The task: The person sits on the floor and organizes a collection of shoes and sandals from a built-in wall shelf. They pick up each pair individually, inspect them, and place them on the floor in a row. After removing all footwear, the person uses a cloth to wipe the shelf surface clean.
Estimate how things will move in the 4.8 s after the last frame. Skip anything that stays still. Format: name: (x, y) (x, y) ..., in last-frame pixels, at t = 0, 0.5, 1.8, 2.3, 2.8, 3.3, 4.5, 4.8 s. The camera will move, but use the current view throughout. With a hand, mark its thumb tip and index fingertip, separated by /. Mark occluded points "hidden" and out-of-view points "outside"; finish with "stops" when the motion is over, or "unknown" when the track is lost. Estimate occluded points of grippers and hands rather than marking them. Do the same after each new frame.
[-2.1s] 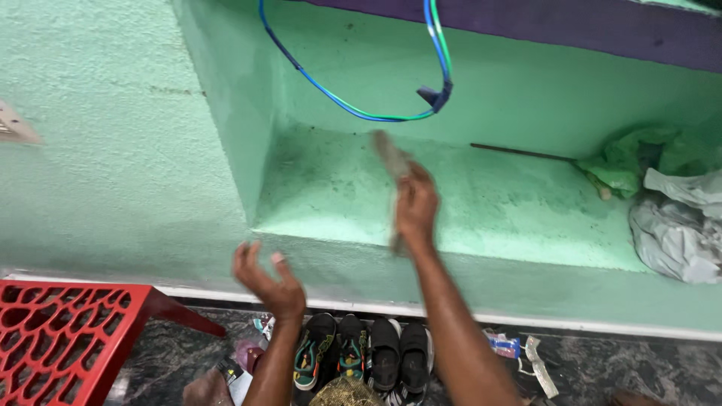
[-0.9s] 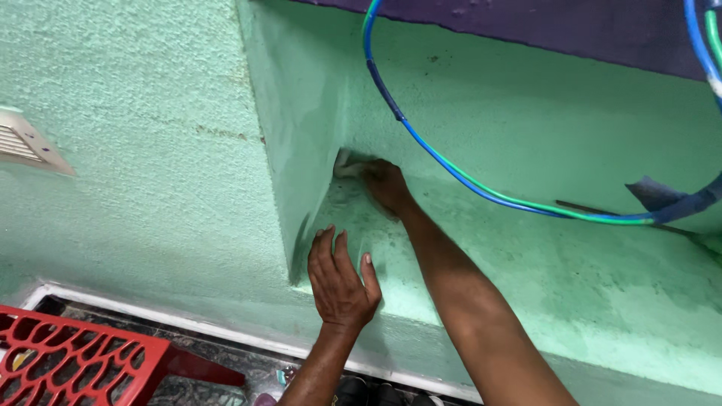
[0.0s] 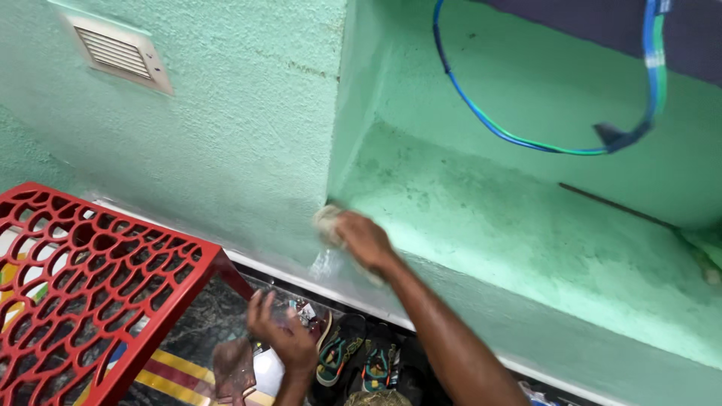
beige wiping cloth: (334, 228) (455, 223) (369, 154) (375, 135) (329, 235) (501, 256) (467, 254) (567, 254)
left hand: (290, 309)/(271, 294) (292, 313)/(273, 306) (366, 198)/(359, 174) (362, 198)/(356, 173) (288, 283)/(278, 266) (371, 252)/(365, 235) (427, 215)/(414, 196) (426, 215)/(412, 197)
right hand: (334, 229)/(325, 230) (448, 222)/(455, 207) (379, 148)/(377, 145) (360, 150)/(365, 143) (331, 260)/(330, 256) (512, 255)/(516, 243) (447, 250)/(435, 235) (548, 264)/(558, 239)

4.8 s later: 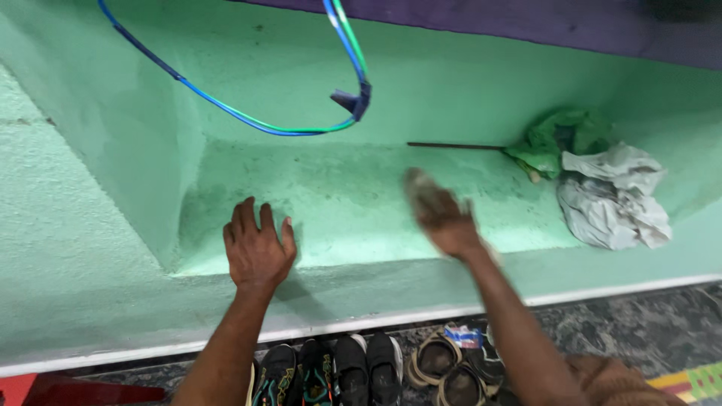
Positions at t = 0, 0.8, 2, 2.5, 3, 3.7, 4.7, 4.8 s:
beige wiping cloth: (431, 203) (240, 188) (203, 242) (419, 212) (448, 216) (510, 190) (478, 165) (454, 153)
left hand: (286, 221)/(265, 207) (281, 225)/(259, 202) (250, 250)/(236, 230) (316, 239)/(304, 224) (370, 223)/(357, 206) (374, 218)/(347, 204) (377, 221)/(361, 189) (376, 220)/(359, 189)
right hand: (419, 218)/(420, 192) (257, 187)/(245, 177) (224, 253)/(214, 246) (403, 217)/(406, 193) (436, 221)/(445, 200) (477, 203)/(491, 189) (455, 171)/(464, 162) (437, 172)/(438, 163)

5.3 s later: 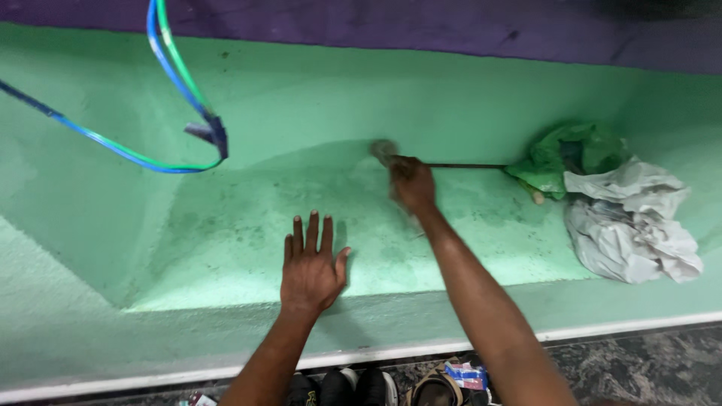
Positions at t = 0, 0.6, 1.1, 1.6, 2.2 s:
beige wiping cloth: (391, 169) (384, 175) (230, 220) (259, 239) (254, 191)
left hand: (346, 250)/(325, 218) (282, 249)/(255, 225) (259, 251)/(238, 226) (265, 244)/(249, 224) (256, 199)/(254, 180)
right hand: (389, 173)/(384, 166) (356, 170)/(368, 163) (232, 226)/(223, 218) (354, 249)/(359, 235) (351, 253)/(357, 239)

